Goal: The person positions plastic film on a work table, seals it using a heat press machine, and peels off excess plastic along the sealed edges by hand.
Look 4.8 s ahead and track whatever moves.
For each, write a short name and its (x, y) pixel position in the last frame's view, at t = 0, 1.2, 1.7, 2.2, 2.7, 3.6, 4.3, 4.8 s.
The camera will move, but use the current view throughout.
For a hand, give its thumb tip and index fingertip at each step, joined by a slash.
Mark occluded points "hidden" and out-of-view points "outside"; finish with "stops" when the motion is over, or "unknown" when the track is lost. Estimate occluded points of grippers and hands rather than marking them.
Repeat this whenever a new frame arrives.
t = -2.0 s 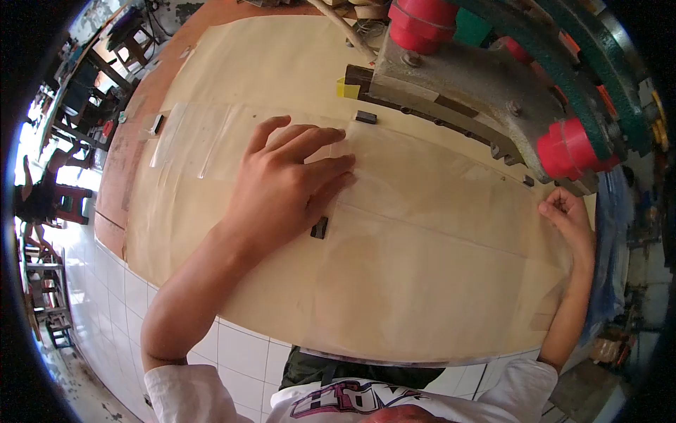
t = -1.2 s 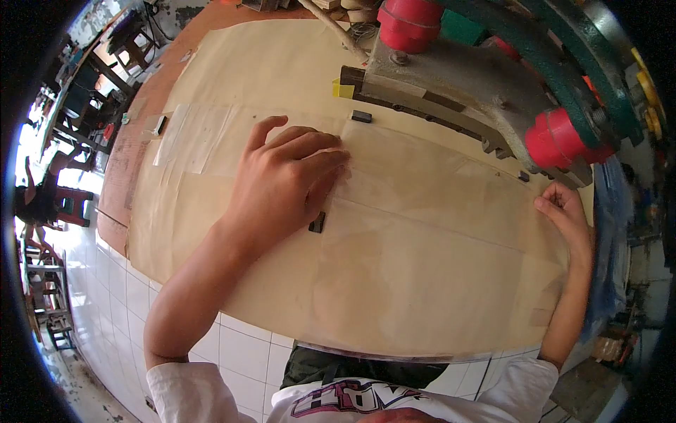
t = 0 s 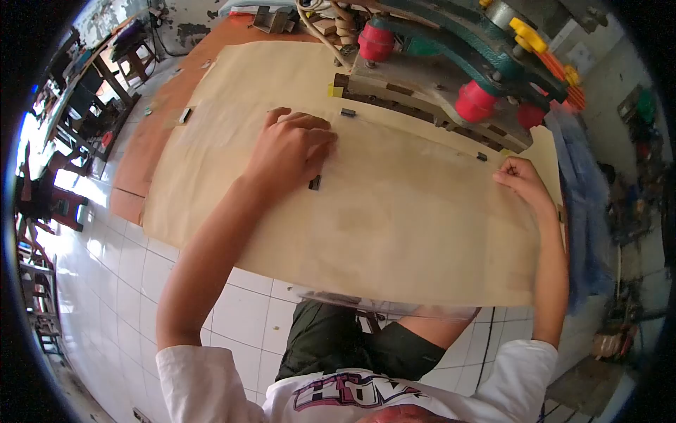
clear plastic film: (399, 190) (400, 190) (397, 190) (411, 197) (416, 196) (416, 195) (412, 196) (392, 188)
left hand: (324, 145)/(331, 139) (308, 156)/(337, 137) (303, 158)/(338, 136) (316, 157)/(348, 136) (314, 156)/(345, 135) (312, 159)/(344, 136) (309, 159)/(342, 135) (312, 158)/(335, 137)

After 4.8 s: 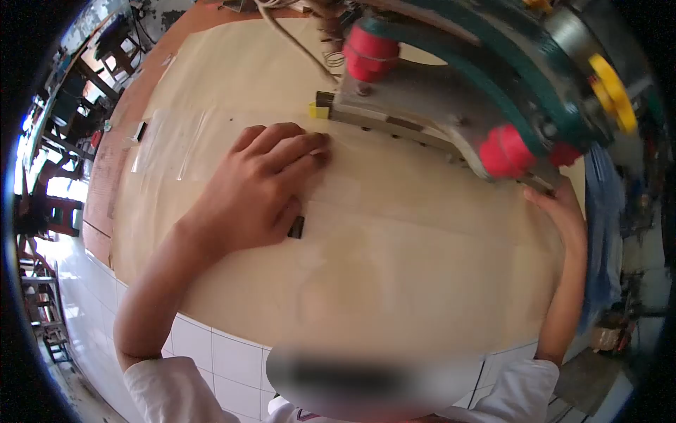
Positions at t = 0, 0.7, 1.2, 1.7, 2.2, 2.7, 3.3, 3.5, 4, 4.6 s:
left hand: (288, 192)/(319, 159) (294, 192)/(318, 156) (296, 192)/(316, 156) (295, 192)/(319, 158) (291, 191)/(326, 155) (289, 193)/(326, 156) (292, 196)/(327, 154) (292, 194)/(327, 155) (295, 191)/(323, 155) (311, 191)/(326, 155)

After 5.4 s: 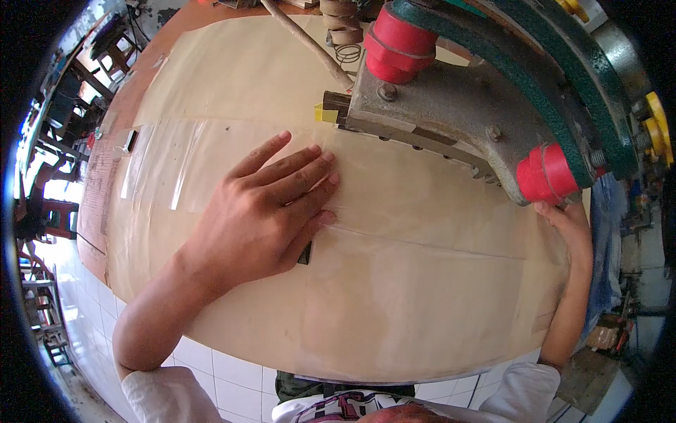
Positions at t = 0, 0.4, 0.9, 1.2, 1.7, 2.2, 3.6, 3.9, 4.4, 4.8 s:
left hand: (315, 213)/(333, 179) (318, 215)/(334, 185) (322, 211)/(336, 185) (322, 205)/(338, 183) (323, 207)/(329, 191) (312, 206)/(325, 189) (321, 210)/(356, 186) (319, 207)/(347, 183) (322, 197)/(343, 175) (318, 196)/(342, 177)

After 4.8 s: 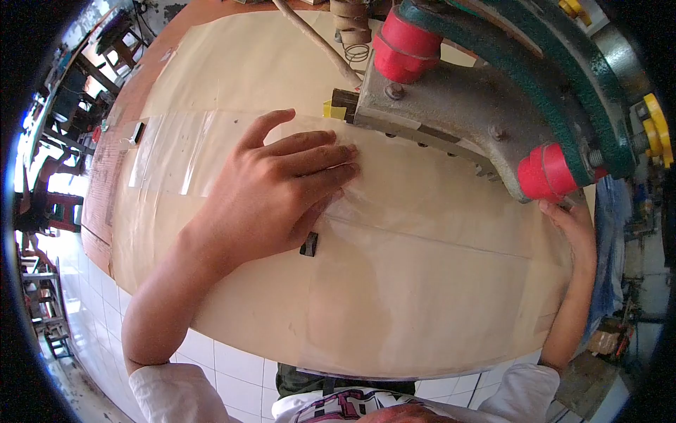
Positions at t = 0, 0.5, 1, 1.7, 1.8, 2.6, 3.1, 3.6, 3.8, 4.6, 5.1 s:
left hand: (325, 189)/(350, 170) (328, 188)/(350, 167) (328, 188)/(353, 167) (313, 199)/(352, 170) unknown
right hand: (545, 204)/(545, 187) (544, 205)/(544, 192) (544, 207)/(543, 193) (545, 204)/(544, 196) (545, 206)/(546, 201) (545, 204)/(547, 202) (545, 204)/(546, 200) (545, 206)/(549, 208) (552, 213)/(554, 213) (583, 238)/(583, 227) (620, 208)/(624, 203)

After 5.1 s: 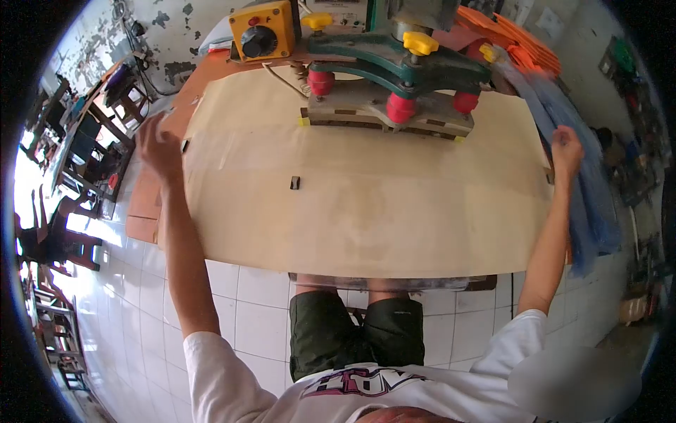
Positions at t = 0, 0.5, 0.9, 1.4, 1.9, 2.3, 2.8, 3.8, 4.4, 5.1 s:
left hand: (158, 132)/(162, 112) (283, 167)/(300, 152) (289, 163)/(304, 152) (292, 167)/(303, 156) (291, 167)/(302, 157) (291, 166)/(301, 158) (289, 166)/(301, 160) (288, 167)/(302, 159) (201, 117)/(208, 124) (168, 119)/(184, 130)
right hand: (555, 132)/(560, 127) (480, 168)/(480, 155) (478, 175)/(470, 155) stops

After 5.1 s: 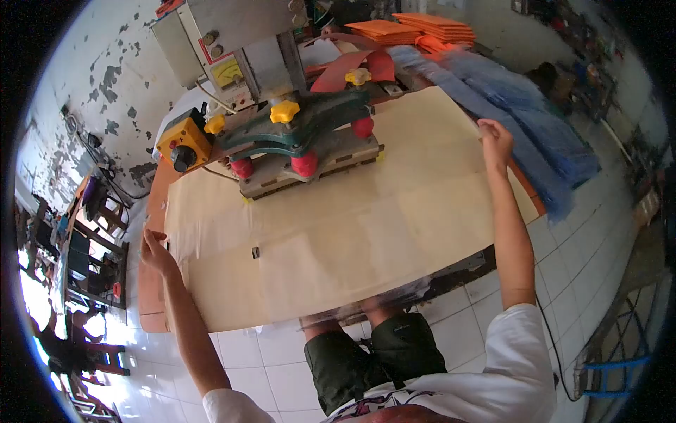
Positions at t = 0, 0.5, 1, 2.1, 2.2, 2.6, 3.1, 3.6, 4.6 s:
clear plastic film: (333, 217) (333, 217) (333, 217) (333, 217) (333, 217) (333, 217) (333, 217) (327, 225) (314, 234)
left hand: (145, 231)/(160, 235) (142, 232)/(158, 236) (137, 237)/(150, 239) (136, 238)/(149, 241) (136, 239)/(149, 241) (135, 239)/(150, 240) (141, 234)/(155, 237) (187, 220)/(187, 230) (216, 229)/(214, 215)
right hand: (482, 124)/(480, 122) (491, 122)/(489, 122) (507, 123)/(506, 123) (505, 126)/(505, 124) (505, 126)/(505, 124) (493, 126)/(493, 125) (468, 145)/(475, 141) (464, 151)/(478, 147) (572, 273)/(581, 256)

